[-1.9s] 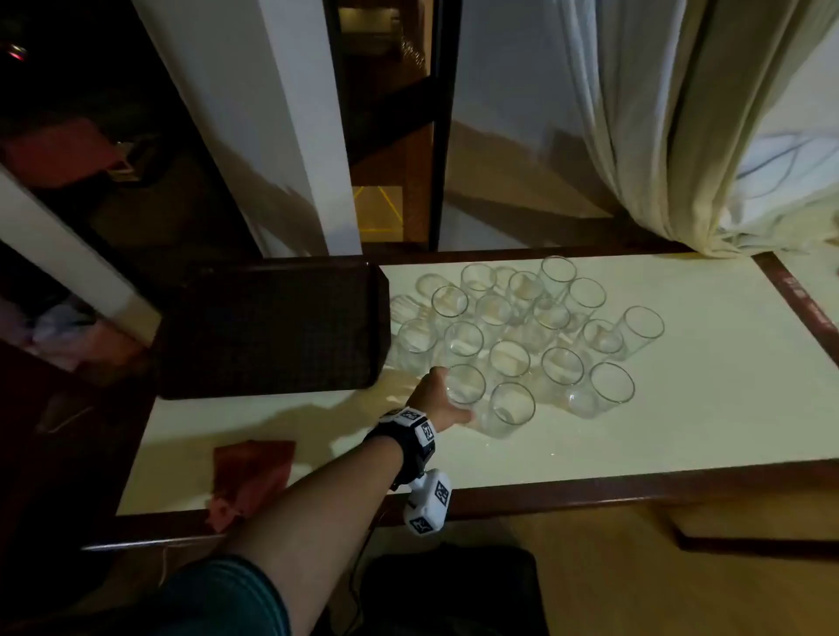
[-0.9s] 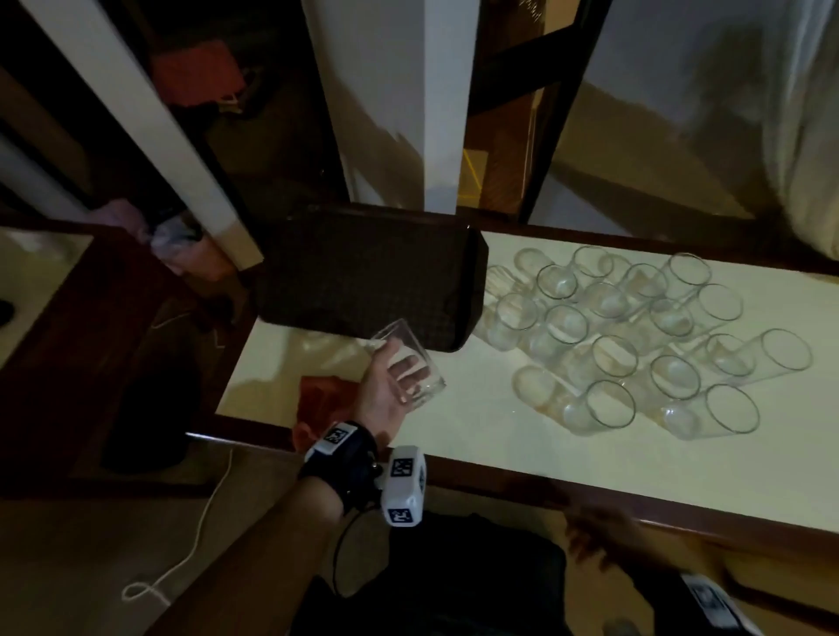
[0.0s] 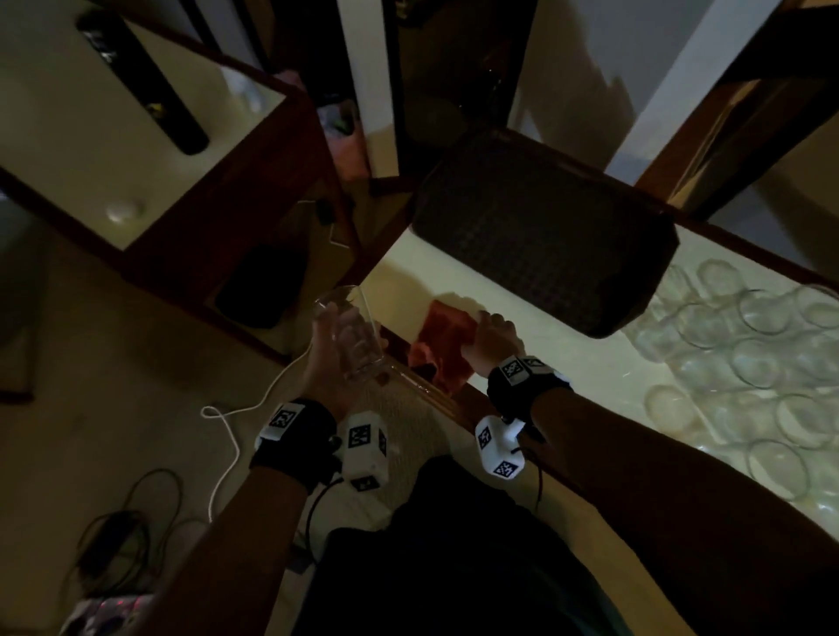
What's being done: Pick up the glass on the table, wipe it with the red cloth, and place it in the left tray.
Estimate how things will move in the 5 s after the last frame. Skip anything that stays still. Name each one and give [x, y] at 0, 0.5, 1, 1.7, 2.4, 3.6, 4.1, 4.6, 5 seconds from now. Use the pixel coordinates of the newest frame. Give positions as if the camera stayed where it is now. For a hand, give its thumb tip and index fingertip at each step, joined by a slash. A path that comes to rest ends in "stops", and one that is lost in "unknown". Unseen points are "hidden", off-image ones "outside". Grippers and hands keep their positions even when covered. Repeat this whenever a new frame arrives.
clear drinking glass: [351, 333] [357, 338] [555, 242] outside outside outside outside outside outside
red cloth: [444, 344] [446, 355] [711, 274] hidden outside outside outside outside outside
left hand: [334, 300]/[369, 320] [341, 305]/[374, 323] [563, 198]/[568, 217] outside outside outside outside outside outside
right hand: [466, 345]/[480, 316] [461, 362]/[474, 354] [696, 293]/[702, 263] outside outside outside outside outside outside

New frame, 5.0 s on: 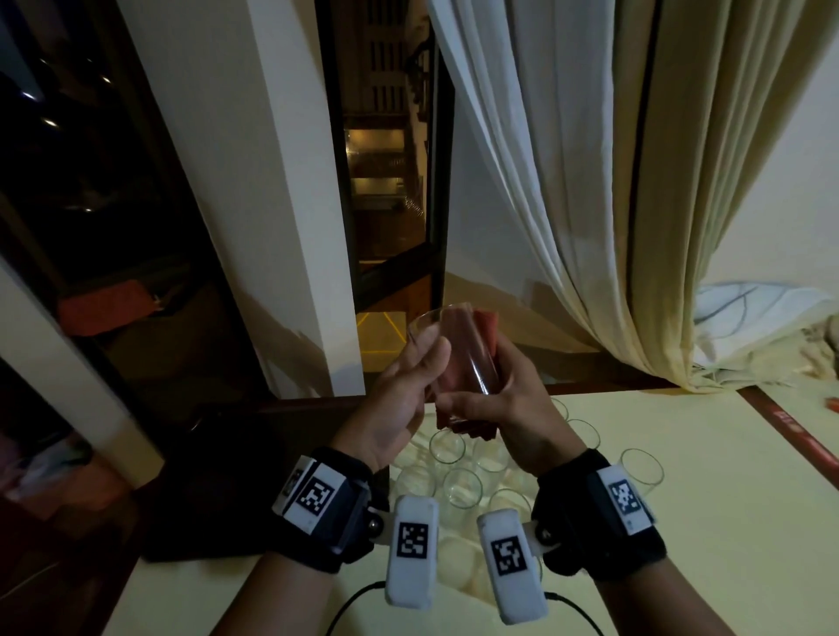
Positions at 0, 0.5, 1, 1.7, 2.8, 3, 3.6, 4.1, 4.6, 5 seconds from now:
clear drinking glass: [455, 363] [461, 376] [467, 371] [466, 388] [457, 376] [457, 378] [458, 368] [468, 367] stops
red cloth: [472, 365] [480, 378] [486, 376] [495, 381] [487, 368] [478, 383] [482, 362] [495, 363] stops
left hand: [452, 337]/[459, 321] [466, 346]/[472, 339] [482, 338]/[464, 326] [488, 370]/[465, 342] [475, 369]/[460, 329] [465, 372]/[456, 333] [484, 368]/[432, 320] [489, 356]/[437, 313] [483, 363]/[437, 315] [487, 363]/[433, 316]
right hand: [437, 400]/[450, 330] [436, 416]/[457, 341] [448, 410]/[459, 342] [437, 436]/[465, 344] [433, 431]/[468, 330] [431, 437]/[457, 343] [426, 426]/[457, 328] [437, 424]/[469, 329] [438, 427]/[466, 334] [433, 426]/[463, 334]

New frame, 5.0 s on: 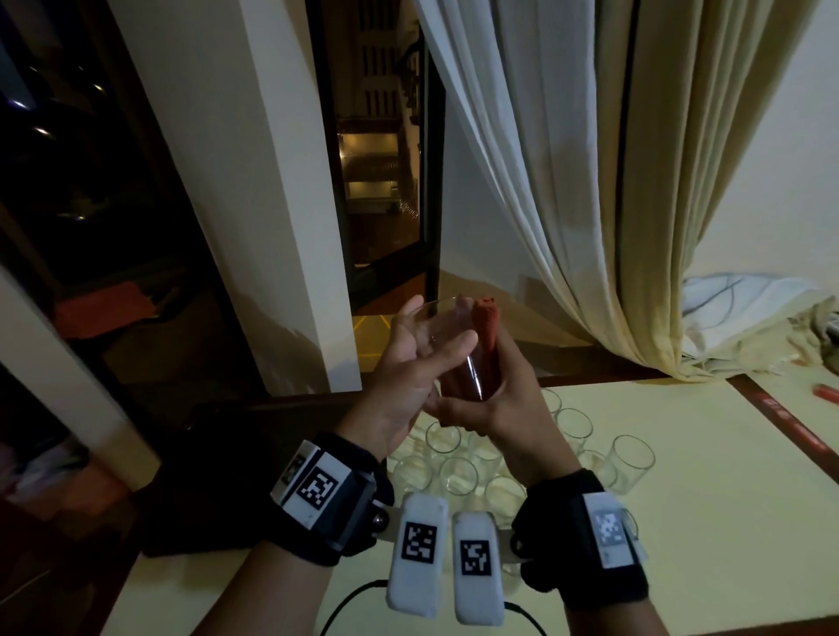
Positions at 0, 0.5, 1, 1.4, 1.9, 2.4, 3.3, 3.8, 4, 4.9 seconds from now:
clear drinking glass: [458, 350] [458, 346] [466, 348] [466, 345] [483, 335] [479, 347] [473, 354] [478, 361] [491, 354] [492, 357]
red cloth: [482, 346] [479, 344] [484, 350] [483, 348] [497, 337] [498, 352] [500, 347] [502, 355] [507, 356] [510, 356]
left hand: [477, 342]/[425, 302] [467, 333]/[425, 296] [471, 336]/[434, 293] [478, 329]/[431, 290] [478, 321]/[443, 286] [481, 329]/[439, 295] [496, 345]/[429, 296] [485, 337]/[436, 298] [483, 334]/[450, 293] [501, 328]/[450, 296]
right hand: [426, 404]/[454, 317] [430, 394]/[455, 312] [442, 396]/[461, 317] [439, 395]/[460, 313] [456, 382]/[471, 303] [451, 400]/[473, 319] [438, 410]/[472, 308] [444, 420]/[471, 318] [461, 411]/[478, 314] [457, 411]/[482, 320]

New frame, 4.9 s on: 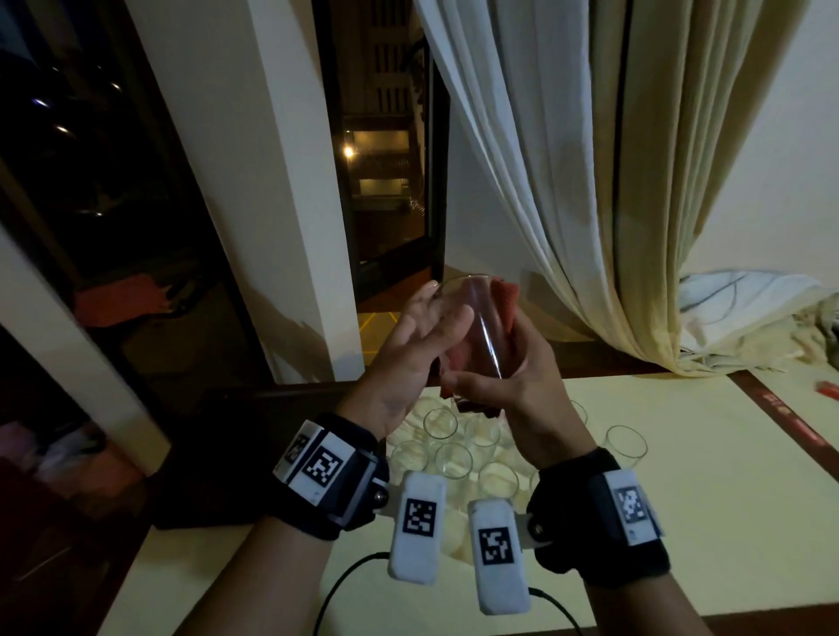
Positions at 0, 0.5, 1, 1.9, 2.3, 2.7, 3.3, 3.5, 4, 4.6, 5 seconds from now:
clear drinking glass: [473, 336] [468, 315] [453, 313] [457, 337] [441, 324] [430, 330] [433, 321] [432, 323] [432, 313] [430, 308] [411, 311]
red cloth: [489, 334] [492, 308] [478, 308] [486, 321] [497, 308] [480, 298] [480, 294] [478, 296] [480, 285] [476, 283] [468, 290]
left hand: [479, 306]/[439, 281] [464, 302]/[431, 269] [473, 297]/[426, 264] [450, 351]/[442, 287] [450, 356]/[422, 297] [440, 357]/[408, 298] [446, 353]/[412, 291] [445, 354]/[411, 294] [448, 341]/[411, 283] [449, 336]/[411, 279] [432, 331]/[389, 284]
right hand: [439, 384]/[465, 302] [427, 365]/[465, 271] [416, 364]/[453, 274] [468, 387]/[468, 316] [474, 355]/[476, 304] [479, 350]/[469, 284] [468, 371]/[465, 279] [475, 375]/[460, 281] [475, 362]/[463, 275] [470, 356]/[459, 279] [458, 361]/[451, 277]

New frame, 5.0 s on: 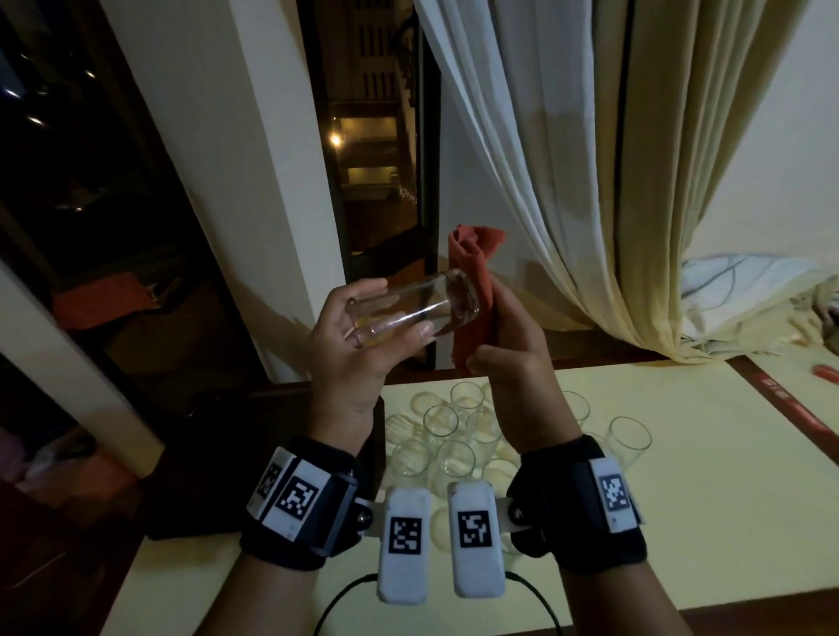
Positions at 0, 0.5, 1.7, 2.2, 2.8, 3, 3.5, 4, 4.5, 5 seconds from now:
clear drinking glass: [413, 312] [428, 325] [411, 318] [426, 380] [386, 356] [388, 355] [388, 372] [397, 378] stops
red cloth: [473, 288] [478, 309] [437, 350] [447, 366] [490, 357] [456, 355] [426, 368] [417, 380] [415, 369] [410, 375]
left hand: [437, 334]/[388, 283] [430, 341]/[397, 295] [417, 316]/[423, 304] [404, 396]/[414, 331] [399, 380]/[370, 329] [400, 369]/[376, 325] [384, 384]/[376, 338] [403, 393]/[387, 345] [386, 384]/[385, 336] [394, 386]/[384, 338]
right hand: [466, 366]/[455, 274] [463, 332]/[463, 298] [408, 378]/[412, 332] [450, 409]/[428, 352] [492, 363]/[483, 336] [462, 362]/[437, 334] [453, 400]/[410, 396] [437, 377]/[432, 370] [458, 378]/[455, 353] [450, 412]/[414, 364]

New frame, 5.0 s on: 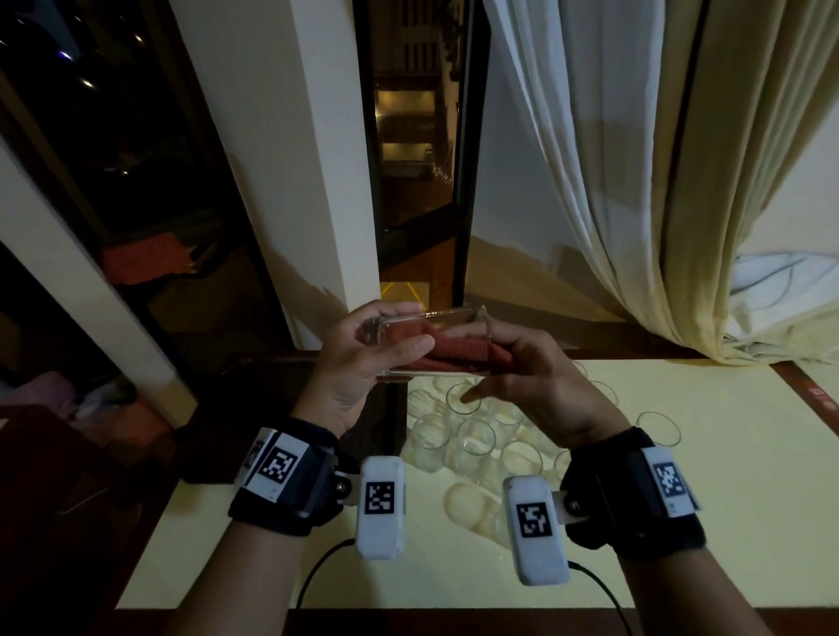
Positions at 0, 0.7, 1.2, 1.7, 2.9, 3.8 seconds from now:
clear drinking glass: [434, 342] [450, 342] [455, 332] [446, 331] [442, 338] [437, 337]
red cloth: [444, 346] [458, 343] [460, 335] [452, 333] [452, 335] [445, 339]
left hand: [430, 354]/[420, 308] [446, 358]/[439, 310] [461, 372]/[443, 301] [452, 369]/[432, 302] [455, 371]/[431, 312] [441, 373]/[431, 307]
right hand: [481, 385]/[449, 335] [454, 379]/[461, 342] [460, 362]/[465, 330] [452, 365]/[454, 329] stops

